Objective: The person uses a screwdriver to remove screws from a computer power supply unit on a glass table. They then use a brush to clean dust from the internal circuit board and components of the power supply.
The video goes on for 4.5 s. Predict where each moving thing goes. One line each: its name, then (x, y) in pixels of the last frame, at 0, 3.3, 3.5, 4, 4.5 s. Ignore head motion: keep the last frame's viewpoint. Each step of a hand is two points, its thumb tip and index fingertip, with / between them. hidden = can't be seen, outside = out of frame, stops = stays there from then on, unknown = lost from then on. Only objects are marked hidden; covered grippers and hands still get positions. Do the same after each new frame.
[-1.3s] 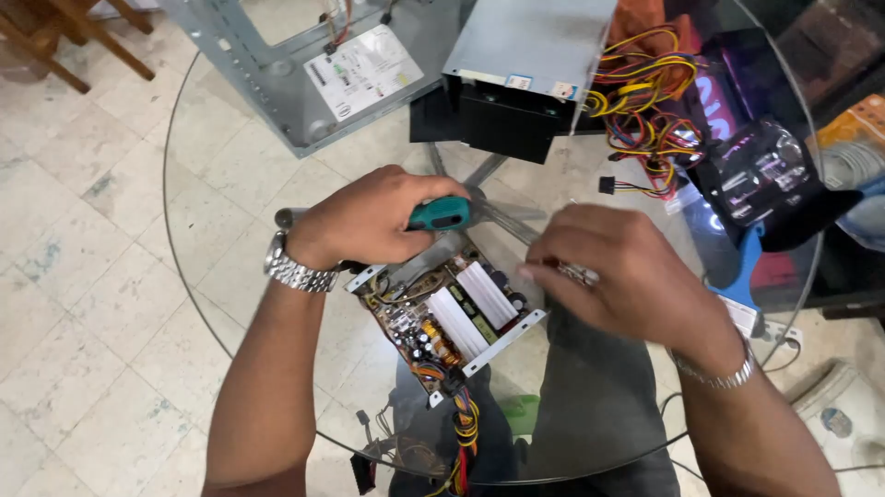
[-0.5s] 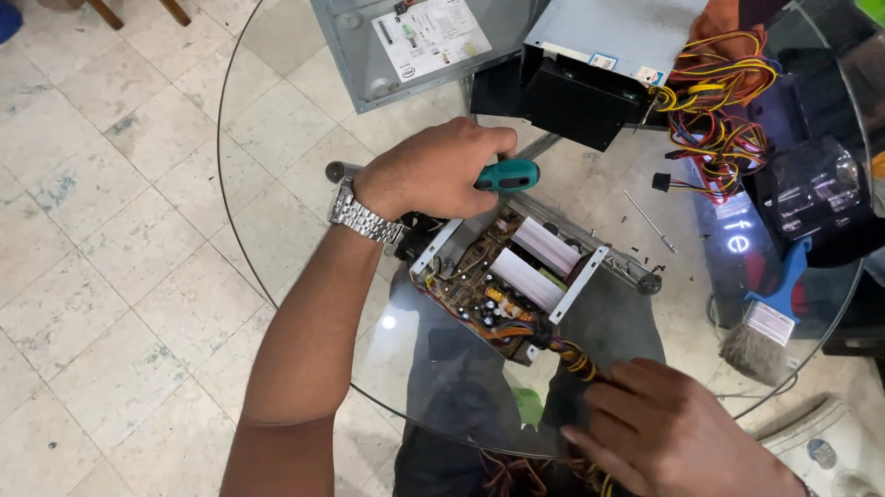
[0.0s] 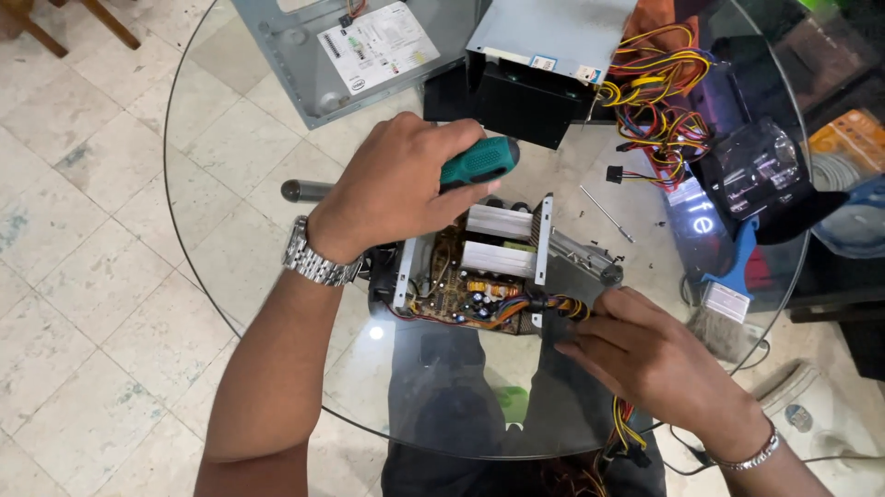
green-handled screwdriver: (473, 164) (638, 195) (729, 272) (564, 337) (577, 320)
open metal power supply chassis: (473, 265) hidden (473, 227) (458, 245) (460, 246)
power supply circuit board with heatsinks: (484, 265) hidden hidden (473, 247) (469, 247)
bundle of multicolored power cables: (578, 311) (574, 290) stops
left hand: (492, 184)/(478, 155) (522, 290)/(554, 218) (526, 286)/(555, 203) (506, 295)/(517, 228) (506, 293)/(516, 227)
right hand: (555, 349)/(583, 348) (606, 269)/(725, 171) (681, 286)/(740, 256) (632, 330)/(572, 318) (653, 303)/(576, 307)

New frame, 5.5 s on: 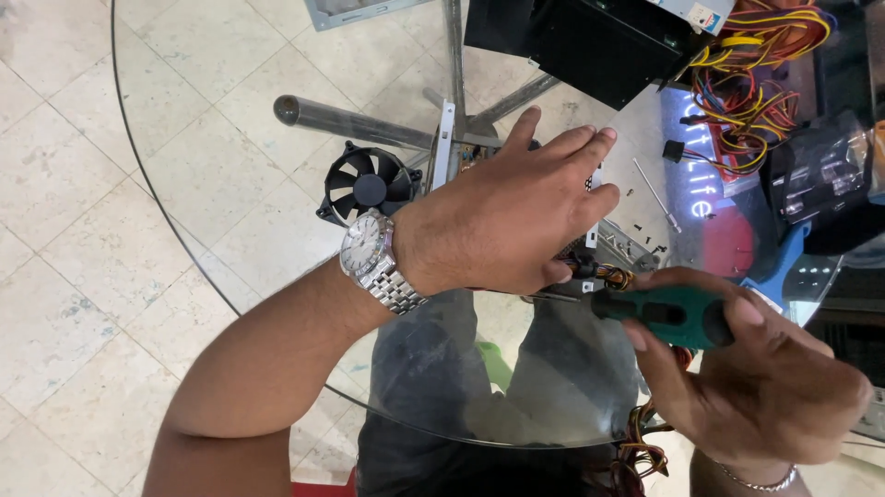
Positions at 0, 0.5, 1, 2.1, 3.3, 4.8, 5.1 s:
green-handled screwdriver: (647, 311) (638, 319) (636, 290) (630, 307) (632, 277) (637, 272) (643, 282)
left hand: (556, 281)/(587, 205) (564, 266)/(616, 220) (608, 315)/(683, 284) (625, 356)/(622, 295) (636, 328)/(602, 287) (620, 322)/(605, 282) (625, 335)/(597, 291)
right hand: (652, 328)/(684, 278) (630, 362)/(703, 305) (637, 353)/(674, 287) (691, 354)/(695, 310) (673, 308)/(694, 266) (679, 317)/(710, 248) (658, 342)/(710, 251)

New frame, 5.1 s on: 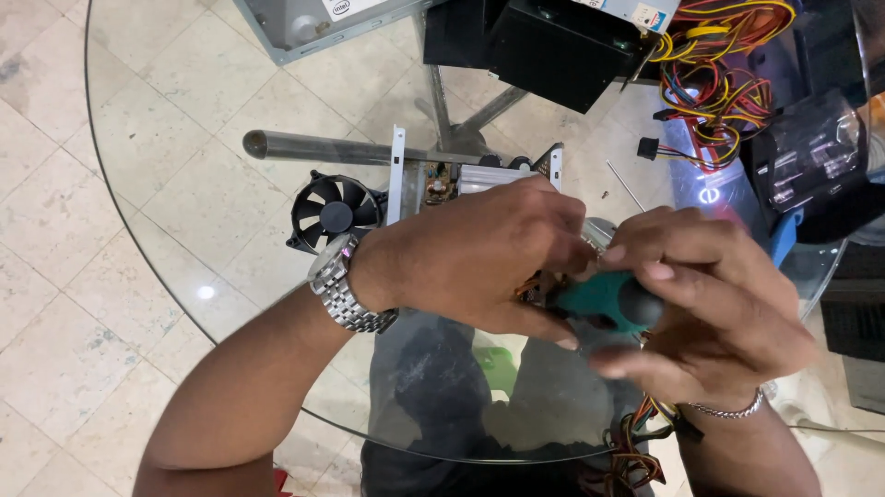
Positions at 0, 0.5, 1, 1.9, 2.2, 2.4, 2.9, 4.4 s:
green-handled screwdriver: (592, 298) (592, 305) (597, 288) hidden hidden hidden (407, 58) (361, 101)
left hand: (579, 353)/(554, 307) (575, 353)/(556, 307) (590, 351)/(548, 306) (515, 109)/(517, 107) outside/(487, 1) outside (470, 70)/(485, 45) (425, 124)/(441, 85)
right hand: (607, 361)/(648, 267) (592, 361)/(655, 291) (683, 338)/(708, 261) (639, 206)/(635, 201) (609, 174)/(606, 167) (599, 179)/(595, 173) (610, 178)/(598, 169) (610, 176)/(601, 166)

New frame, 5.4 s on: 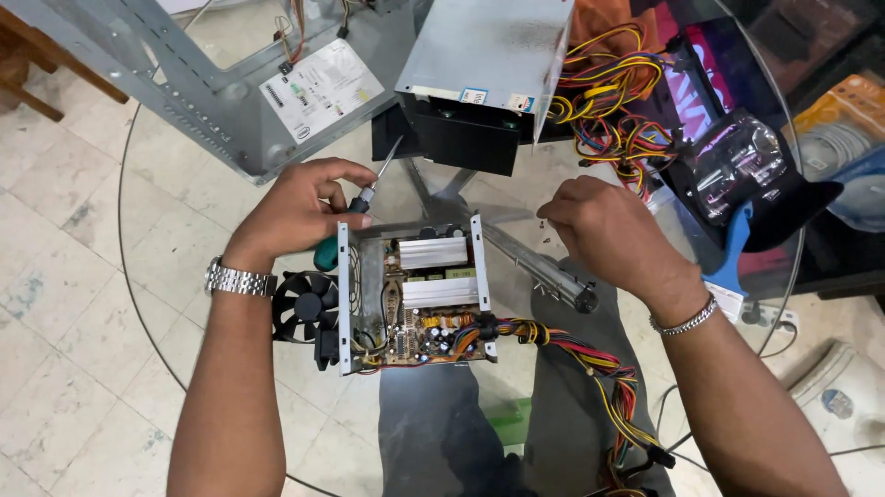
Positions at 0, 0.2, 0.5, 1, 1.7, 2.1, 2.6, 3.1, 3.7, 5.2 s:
open metal power supply chassis: (416, 294) (416, 294) (416, 294) (416, 294) (416, 294) (416, 294) (416, 294) (416, 294) (416, 294) (419, 312)
power supply circuit board with heatsinks: (431, 297) (431, 297) (431, 297) (431, 297) (431, 297) (442, 306) (444, 307) (437, 307) (433, 306) (432, 317)
left hand: (368, 226)/(377, 178) (372, 226)/(379, 178) (374, 225)/(379, 182) (365, 182)/(364, 169) (394, 243)/(424, 228) (421, 272)/(437, 250) (445, 318)/(439, 291) (439, 321)/(440, 288) (433, 316)/(413, 286) (482, 317)/(507, 297)
right hand: (554, 223)/(548, 223) (545, 230)/(545, 225) (546, 223)/(544, 221) (517, 241)/(556, 255) (526, 240)/(563, 263) (507, 242)/(540, 258) (496, 261)/(537, 270) (498, 270)/(537, 278) (511, 368)/(523, 345) (500, 363)/(521, 360)

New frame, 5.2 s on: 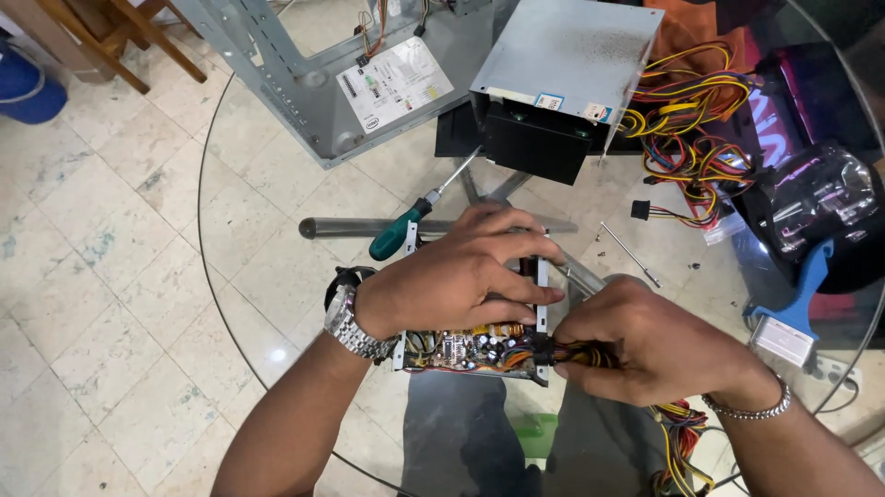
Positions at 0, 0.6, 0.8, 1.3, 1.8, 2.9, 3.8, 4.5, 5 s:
open metal power supply chassis: (473, 306) (470, 308) (470, 308) (470, 308) (470, 308) (481, 297) (521, 278) (562, 276) (562, 276)
power supply circuit board with heatsinks: (481, 315) (485, 305) (486, 298) (504, 291) (486, 301) (477, 283) (477, 240) (533, 281) (509, 293)
bundle of multicolored power cables: (608, 359) (588, 372) (573, 407) (504, 452) (527, 453) (527, 453) (494, 445) (486, 449) (473, 443)
left hand: (534, 321)/(561, 304) (503, 333)/(519, 239) (509, 314)/(516, 237) (522, 305)/(515, 239) (500, 314)/(515, 251) (492, 302)/(509, 232) (449, 255)/(449, 176) (508, 318)/(530, 224) (490, 363)/(531, 163)
right hand: (549, 368)/(570, 368) (532, 380)/(535, 374) (549, 416)/(534, 390) (487, 414)/(534, 420) (539, 382)/(568, 385) (539, 319)/(541, 239) (574, 300)/(558, 233) (526, 394)/(609, 200) (518, 395)/(568, 267)

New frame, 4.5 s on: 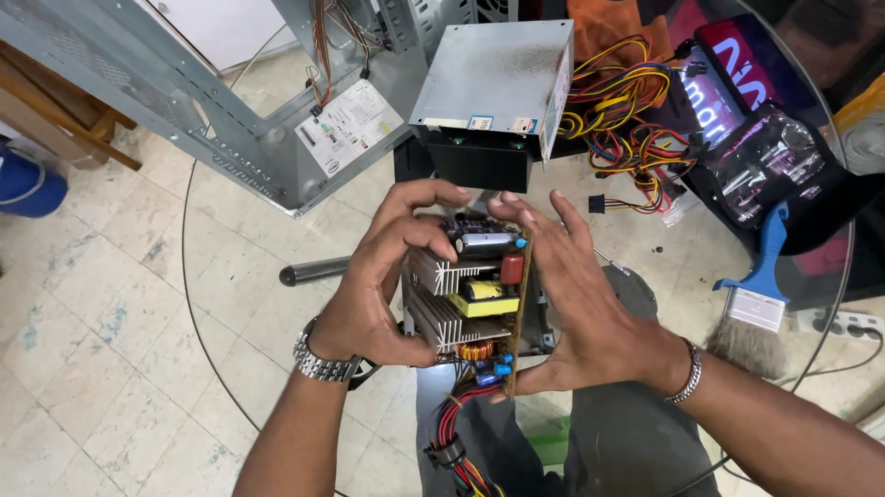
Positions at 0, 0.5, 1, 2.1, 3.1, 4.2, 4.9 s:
power supply circuit board with heatsinks: (481, 297) (464, 312) (459, 324) (460, 319) (442, 319) (458, 299) (456, 292)
bundle of multicolored power cables: (463, 467) (451, 463) (437, 453) (433, 448) (440, 461) (450, 437) (457, 436)
blue-handled paintbrush: (758, 287) (758, 287) (758, 287) (757, 286) (689, 292) (579, 310) (567, 358)
left hand: (452, 338)/(452, 248) (441, 385)/(454, 188) (437, 381)/(477, 232) (429, 377)/(476, 232) (405, 371)/(457, 225) (427, 354)/(460, 210) (421, 349)/(457, 204)
right hand: (491, 407)/(522, 212) (483, 409)/(495, 282) (490, 431)/(470, 316) (718, 319)/(777, 259) (625, 336)/(716, 272) (536, 312)/(564, 301) (544, 361)/(535, 336)

